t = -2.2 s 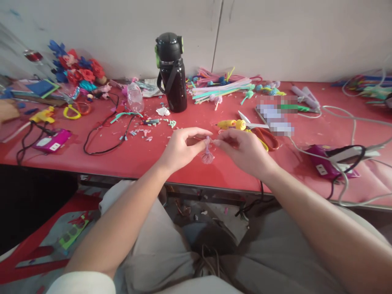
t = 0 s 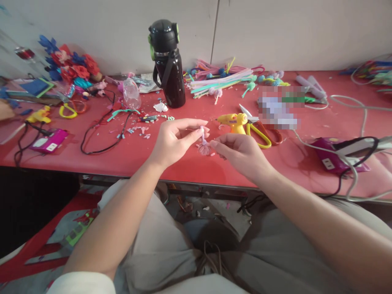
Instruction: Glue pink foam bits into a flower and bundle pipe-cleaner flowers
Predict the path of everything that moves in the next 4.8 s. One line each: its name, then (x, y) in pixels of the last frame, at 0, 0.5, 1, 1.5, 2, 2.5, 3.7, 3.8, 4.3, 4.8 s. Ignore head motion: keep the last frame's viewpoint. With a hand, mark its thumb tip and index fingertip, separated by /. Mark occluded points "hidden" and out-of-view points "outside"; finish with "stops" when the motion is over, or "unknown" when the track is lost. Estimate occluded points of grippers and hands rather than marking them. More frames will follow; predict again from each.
pink foam flower on a stem: (205, 147) (204, 145) (204, 143) (205, 142) (205, 146) (200, 139) (185, 123) (187, 131) (192, 144) (189, 140)
yellow hot glue gun: (236, 121) (236, 121) (236, 121) (236, 121) (236, 121) (236, 121) (230, 124) (230, 125) (229, 130) (229, 144)
left hand: (209, 130)/(208, 125) (208, 129)/(207, 124) (205, 127)/(203, 119) (208, 134)/(204, 122) (208, 136)/(208, 127) (202, 133)/(201, 122) (179, 116)/(183, 111) (183, 121)/(189, 113) (194, 132)/(193, 120) (193, 132)/(193, 123)
right hand: (208, 142)/(213, 152) (208, 141)/(217, 155) (211, 142)/(211, 144) (207, 141)/(208, 144) (207, 143)/(209, 146) (219, 146)/(223, 152) (224, 133)/(235, 139) (224, 133)/(236, 139) (222, 141)/(224, 142) (216, 153)/(221, 157)

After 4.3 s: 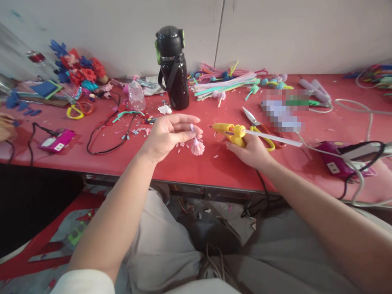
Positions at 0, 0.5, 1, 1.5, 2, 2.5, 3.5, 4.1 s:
pink foam flower on a stem: (197, 145) (193, 142) (195, 143) (196, 143) (196, 143) (196, 143) (183, 132) (179, 131)
yellow hot glue gun: (233, 132) (234, 147) (229, 150) (229, 149) (229, 149) (228, 149) hidden (238, 121)
left hand: (200, 134)/(198, 123) (198, 134)/(197, 126) (195, 134)/(199, 128) (192, 135)/(200, 128) (193, 135)/(200, 129) (192, 134)/(199, 127) (177, 123)/(181, 116) (175, 123)/(179, 116)
right hand: (226, 144)/(228, 144) (220, 155)/(225, 159) (218, 157)/(223, 161) (219, 157)/(217, 156) (218, 156)/(216, 155) (218, 157)/(214, 154) unknown

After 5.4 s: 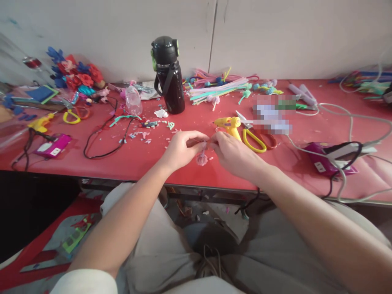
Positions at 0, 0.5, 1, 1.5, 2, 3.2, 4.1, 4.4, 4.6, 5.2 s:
pink foam flower on a stem: (202, 157) (204, 156) (204, 156) (201, 160) (200, 147) (201, 149) (200, 149) (199, 150) (200, 150) (199, 147)
pink foam bit: hidden (207, 141) (209, 142) (209, 144) (208, 147) (205, 148) (204, 149) (204, 149) (204, 150) hidden
left hand: (209, 145)/(209, 143) (211, 140)/(208, 135) (213, 143)/(209, 137) (213, 144)/(210, 135) (208, 133)/(203, 128) (209, 134)/(204, 129) (205, 132)/(200, 126) (206, 133)/(201, 127) (206, 134)/(202, 128) (200, 129)/(196, 123)
right hand: (213, 145)/(213, 148) (208, 141)/(213, 146) (211, 141)/(215, 147) (209, 142)/(216, 151) (211, 145)/(216, 155) (204, 149)/(213, 158) (210, 152)/(204, 155) (209, 152)/(204, 156) (209, 152)/(204, 157) (206, 148)/(204, 147)

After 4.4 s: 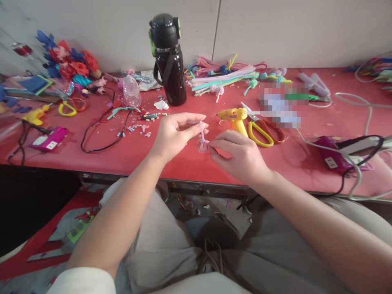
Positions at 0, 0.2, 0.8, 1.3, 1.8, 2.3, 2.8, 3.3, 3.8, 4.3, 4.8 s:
pink foam flower on a stem: (202, 144) (202, 144) (202, 140) (205, 143) (203, 140) (195, 136) (183, 134) (186, 136) (187, 136) (186, 137) (184, 132)
yellow hot glue gun: (236, 117) (236, 117) (236, 117) (236, 117) (236, 117) (236, 117) (225, 126) (218, 132) stops
left hand: (211, 125)/(205, 119) (210, 125)/(205, 119) (203, 121)/(199, 114) (210, 125)/(205, 119) (209, 128)/(205, 119) (199, 126)/(196, 116) (182, 127)/(184, 116) (182, 125)/(185, 117) (184, 125)/(185, 118) (183, 124)/(185, 117) (180, 122)/(181, 115)
right hand: (213, 146)/(207, 150) (213, 145)/(207, 151) (209, 141)/(207, 141) (202, 145)/(207, 147) (205, 142)/(210, 145) (229, 129)/(245, 129) (217, 133)/(217, 142) (211, 139)/(220, 153) stops

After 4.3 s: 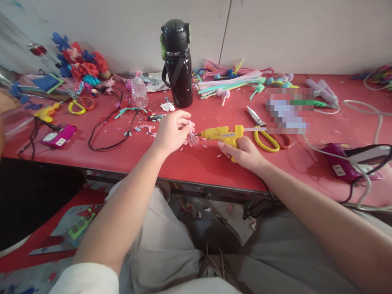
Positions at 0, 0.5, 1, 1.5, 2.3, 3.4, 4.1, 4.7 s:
pink foam flower on a stem: (192, 138) (190, 134) (174, 128) (177, 130) (179, 132) (211, 154) (213, 151) (212, 150)
yellow hot glue gun: (225, 135) (224, 135) (238, 122) stops
pink foam bit: hidden hidden hidden hidden hidden (218, 140) (219, 147) (217, 149)
left hand: (190, 126)/(192, 119) (187, 123)/(189, 116) (172, 118)/(171, 110) (176, 118)/(175, 110) (179, 119)/(178, 112) (229, 143)/(220, 137) (224, 135)/(216, 129) (224, 134)/(214, 128)
right hand: (216, 143)/(229, 155) (215, 143)/(226, 155) (229, 135)/(241, 135) (226, 147)/(225, 148) (226, 146)/(221, 148) (224, 142)/(223, 146) (225, 149)/(221, 154) (224, 151)/(216, 156)

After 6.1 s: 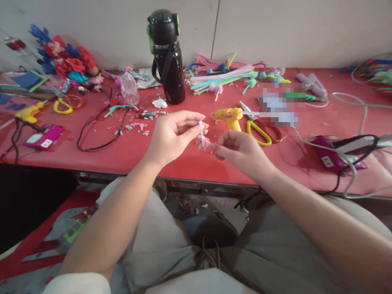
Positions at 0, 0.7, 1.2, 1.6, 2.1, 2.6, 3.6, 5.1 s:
pink foam flower on a stem: (203, 142) (187, 136) (186, 136) (187, 137) (187, 137) (184, 134) (168, 121) (202, 148)
yellow hot glue gun: (232, 117) (230, 117) (222, 137) (221, 138) (220, 139) (220, 140) (229, 115) (229, 115)
left hand: (209, 127)/(204, 121) (193, 124)/(188, 117) (186, 123)/(185, 118) (186, 124)/(185, 119) (187, 124)/(185, 119) (183, 120)/(182, 115) (167, 103)/(160, 100) (218, 137)/(207, 128)
right hand: (208, 145)/(219, 150) (223, 131)/(228, 132) (209, 146)/(216, 149) (209, 147)/(212, 149) (207, 147)/(210, 148) (207, 150)/(209, 148) (197, 141)/(195, 143) (211, 136)/(214, 140)

